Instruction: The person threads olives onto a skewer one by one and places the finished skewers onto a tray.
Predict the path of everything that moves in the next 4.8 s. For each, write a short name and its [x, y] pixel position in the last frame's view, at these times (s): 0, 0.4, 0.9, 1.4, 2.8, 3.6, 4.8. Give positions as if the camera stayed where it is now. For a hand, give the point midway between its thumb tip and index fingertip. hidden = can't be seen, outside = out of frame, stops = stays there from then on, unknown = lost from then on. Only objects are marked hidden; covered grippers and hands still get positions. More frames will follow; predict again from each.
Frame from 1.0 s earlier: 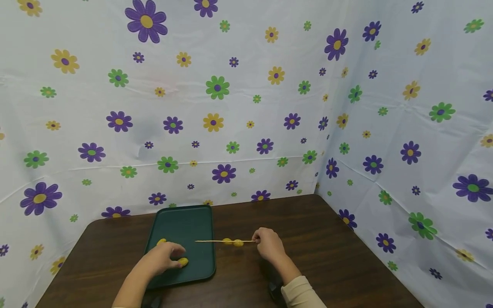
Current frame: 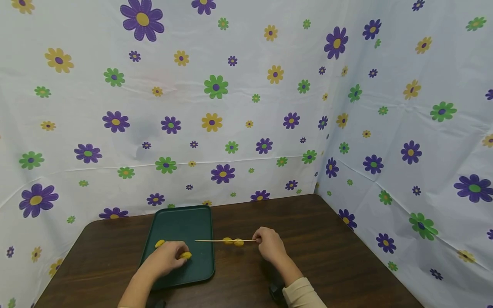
wooden skewer with olives: [227, 240] [224, 242] [224, 243] [223, 244] [221, 246] [219, 249] [218, 249]
yellow-green olive: [186, 255] [187, 248] [189, 247] [189, 247] [194, 250] [197, 251] [202, 251]
left hand: [185, 262] [187, 255] [190, 253] [190, 253] [194, 255] [198, 257] [203, 257]
right hand: [256, 244] [255, 242] [256, 243] [254, 243] [253, 245] [250, 247] [247, 248]

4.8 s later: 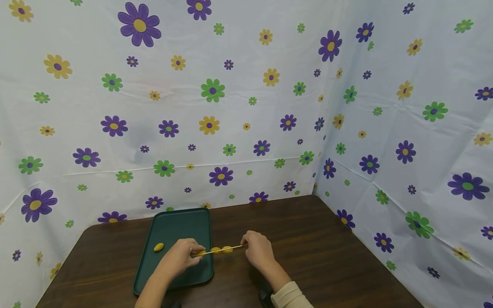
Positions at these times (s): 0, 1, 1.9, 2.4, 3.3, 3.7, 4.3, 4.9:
yellow-green olive: [200, 253] [202, 253] [206, 248] [210, 246] [210, 248] [207, 251] stops
yellow-green olive: hidden hidden [161, 271] [161, 271] [172, 257] [178, 255] [181, 254] [183, 254]
left hand: [201, 259] [203, 259] [166, 265] [159, 277] [171, 263] [176, 261] [179, 260] [182, 260]

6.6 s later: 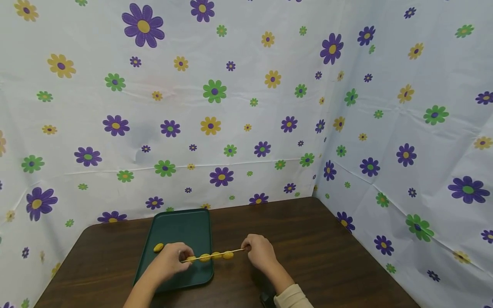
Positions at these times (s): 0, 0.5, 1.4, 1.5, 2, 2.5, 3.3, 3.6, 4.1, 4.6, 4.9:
wooden skewer with olives: [216, 254] [215, 254] [217, 252] [219, 250] [222, 246] [223, 245] [227, 240] [227, 237] [224, 241] [221, 245] [221, 245]
yellow-green olive: [205, 258] [204, 257] [208, 254] [209, 252] [212, 248] [214, 246] [217, 241] [218, 238] [214, 243] [212, 246] [211, 247]
yellow-green olive: [191, 258] [193, 258] [196, 255] [198, 252] [202, 247] [203, 245] [207, 240] [207, 238] [203, 243] [201, 246] [200, 248]
yellow-green olive: [159, 247] [159, 247] [159, 247] [159, 247] [159, 247] [158, 246] [162, 247] [168, 244] [178, 246] [182, 248] [184, 249]
left hand: [191, 266] [192, 265] [181, 258] [173, 257] [153, 253] [156, 252] [158, 252] [165, 250] [175, 251] [181, 253] [183, 254]
right hand: [246, 253] [245, 253] [248, 250] [250, 249] [252, 246] [254, 245] [256, 242] [256, 240] [253, 241] stops

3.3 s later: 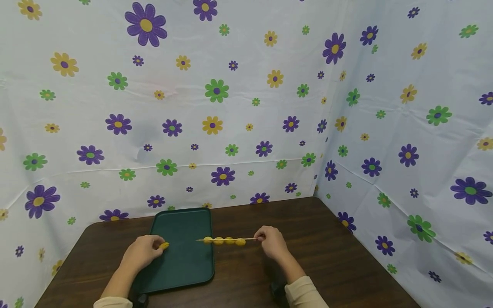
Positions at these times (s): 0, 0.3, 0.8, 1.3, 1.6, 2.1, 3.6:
wooden skewer with olives: [228, 240] [228, 237] [225, 240] [223, 244] [222, 244] [220, 246] [198, 239]
yellow-green olive: [219, 240] [219, 238] [215, 242] [213, 245] [213, 246] [212, 248] [191, 234]
yellow-green olive: [208, 240] [208, 237] [204, 242] [202, 245] [202, 247] [200, 249] [186, 229]
yellow-green olive: [164, 246] [170, 243] [180, 245] [184, 247] [186, 248] [187, 250] [182, 225]
left hand: [160, 250] [167, 249] [177, 250] [182, 252] [184, 253] [186, 255] [158, 256]
right hand: [257, 242] [258, 239] [254, 240] [253, 243] [252, 244] [251, 245] [209, 259]

